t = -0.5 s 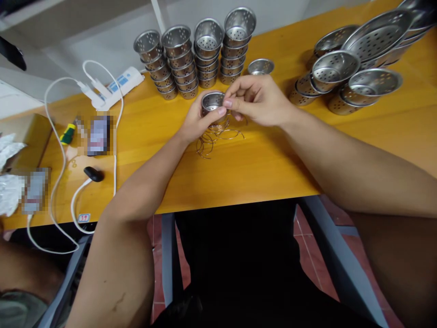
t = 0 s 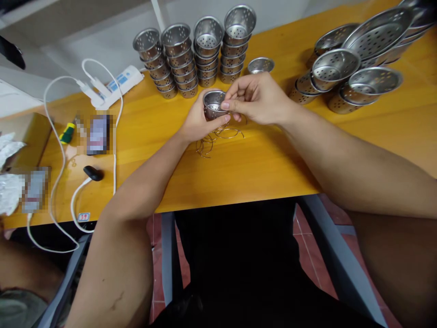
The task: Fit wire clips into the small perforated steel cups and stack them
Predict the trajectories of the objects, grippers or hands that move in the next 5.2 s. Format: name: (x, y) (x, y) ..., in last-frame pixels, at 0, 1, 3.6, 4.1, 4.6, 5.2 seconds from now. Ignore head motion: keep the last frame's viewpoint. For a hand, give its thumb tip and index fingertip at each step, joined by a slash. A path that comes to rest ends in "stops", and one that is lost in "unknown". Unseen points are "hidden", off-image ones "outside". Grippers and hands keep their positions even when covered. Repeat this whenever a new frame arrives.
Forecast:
small perforated steel cup: (214, 105) (212, 99) (307, 69) stops
small perforated steel cup: (260, 67) (260, 67) (259, 70) (222, 93) (201, 96) (203, 96)
left hand: (223, 123)/(219, 92) (223, 117)/(215, 83) (223, 121)/(222, 96) (221, 122)/(215, 83) (212, 103)/(204, 88) (214, 102)/(208, 89)
right hand: (216, 109)/(226, 105) (214, 120)/(209, 109) (259, 89)/(261, 73) (222, 113)/(223, 108) (222, 129)/(220, 104) (214, 126)/(212, 128)

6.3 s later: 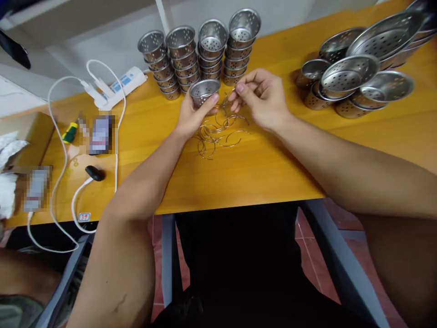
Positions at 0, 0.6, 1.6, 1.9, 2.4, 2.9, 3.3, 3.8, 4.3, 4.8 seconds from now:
small perforated steel cup: (204, 94) (215, 103) (214, 101) (216, 102) (219, 101) (216, 101) (211, 101) (211, 102) (214, 99) (216, 102)
thin wire clip: (229, 98) (231, 88) (238, 85) (232, 91) (230, 90) (233, 83) (232, 84) (233, 84) (232, 84) (227, 94)
left hand: (211, 97)/(212, 84) (221, 109)/(225, 100) (220, 121)/(212, 85) (222, 123)/(215, 85) (228, 119)/(218, 84) (225, 120)/(215, 85) (225, 116)/(212, 86) (224, 116)/(212, 88) (223, 114)/(212, 84) (227, 121)/(216, 86)
right hand: (232, 85)/(238, 88) (238, 81)/(239, 86) (233, 89)/(240, 93) (228, 97)/(232, 99) (224, 99)/(230, 95) (227, 90)/(233, 90) (228, 89)/(232, 90) (228, 88)/(234, 91) (228, 88)/(232, 90) (220, 101)/(225, 99)

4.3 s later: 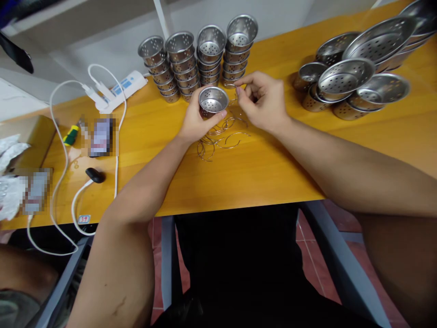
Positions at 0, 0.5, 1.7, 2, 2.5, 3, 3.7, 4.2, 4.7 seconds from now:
small perforated steel cup: (213, 102) (216, 105) (216, 108) (218, 110) (219, 110) (218, 111) (214, 106) stops
thin wire clip: (231, 87) (226, 97) (221, 106) (220, 113) (221, 113) (220, 113) (218, 108) (215, 108) hidden
left hand: (222, 116)/(212, 88) (227, 123)/(215, 90) (226, 119)/(223, 104) (227, 126)/(224, 101) (229, 124)/(224, 101) (228, 126)/(224, 102) (223, 120)/(216, 90) (222, 119)/(215, 85) (223, 120)/(215, 86)
right hand: (227, 92)/(231, 94) (219, 104)/(224, 101) (224, 103)/(227, 106) (223, 113)/(231, 106) (220, 111)/(230, 107) (219, 114)/(229, 109) (221, 113)/(219, 102) (218, 125)/(215, 115) (217, 126)/(207, 116)

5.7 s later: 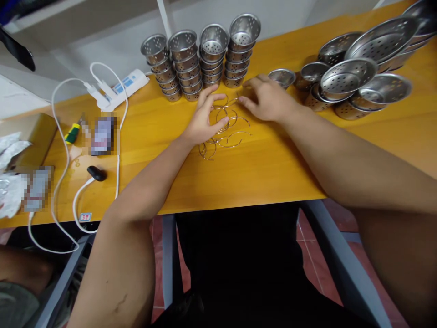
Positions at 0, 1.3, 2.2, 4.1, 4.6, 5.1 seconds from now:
small perforated steel cup: (244, 30) (244, 30) (249, 25) (205, 95) stops
small perforated steel cup: (241, 50) (241, 50) (241, 42) (245, 94) stops
left hand: (224, 119)/(224, 96) (224, 118)/(224, 97) (220, 111)/(206, 76) (213, 103)/(199, 81) (217, 104)/(203, 82) (218, 106)/(202, 81)
right hand: (240, 99)/(238, 88) (236, 70)/(274, 1) (227, 64)/(238, 8) (231, 136)/(218, 125) (223, 127)/(223, 130) (222, 125)/(224, 127)

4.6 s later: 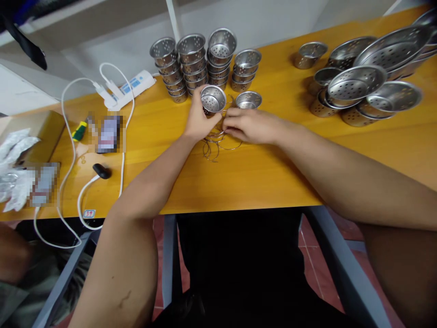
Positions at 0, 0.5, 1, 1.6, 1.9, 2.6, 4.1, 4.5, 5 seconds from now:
small perforated steel cup: (212, 100) (212, 101) (209, 100) (225, 114) (227, 116) (221, 95) (232, 110) (229, 109) (226, 108)
thin wire clip: hidden (224, 127) (226, 116) (244, 83) (233, 98) (250, 80) (237, 103) (233, 105) (230, 110)
left hand: (221, 108)/(208, 85) (223, 110)/(207, 84) (223, 112)/(211, 84) (233, 128)/(230, 101) (236, 136)/(234, 102) (225, 114)/(216, 79) (240, 130)/(231, 94) (235, 123)/(230, 97) (230, 120)/(232, 100)
right hand: (226, 131)/(226, 134) (226, 129)/(228, 131) (228, 113)/(226, 116) (251, 75)/(237, 73) (235, 102)/(230, 104) (248, 77)/(253, 85) (229, 99)/(238, 101) (230, 98)/(238, 103) (234, 112)/(238, 109)

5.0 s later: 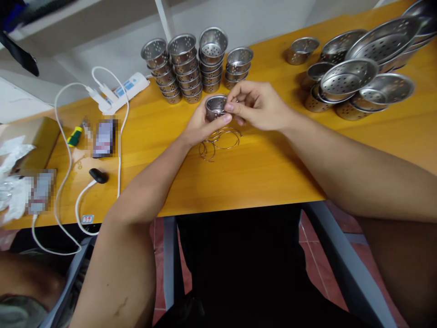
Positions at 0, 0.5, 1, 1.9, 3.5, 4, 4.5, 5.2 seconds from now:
small perforated steel cup: (217, 108) (218, 108) (216, 105) (216, 103) (308, 26) (308, 32) (308, 37) (308, 37)
small perforated steel cup: (240, 102) (240, 102) (240, 102) (240, 102) (240, 102) (240, 102) (227, 99) (208, 95)
left hand: (223, 120)/(224, 100) (224, 120)/(222, 96) (221, 118)/(215, 86) (220, 120)/(211, 83) (219, 119)/(214, 92) (218, 118)/(213, 91) (221, 122)/(215, 93) (213, 115)/(200, 80)
right hand: (224, 112)/(229, 108) (222, 112)/(229, 107) (220, 116)/(224, 95) (218, 121)/(212, 111) (252, 39)/(269, 23) unknown

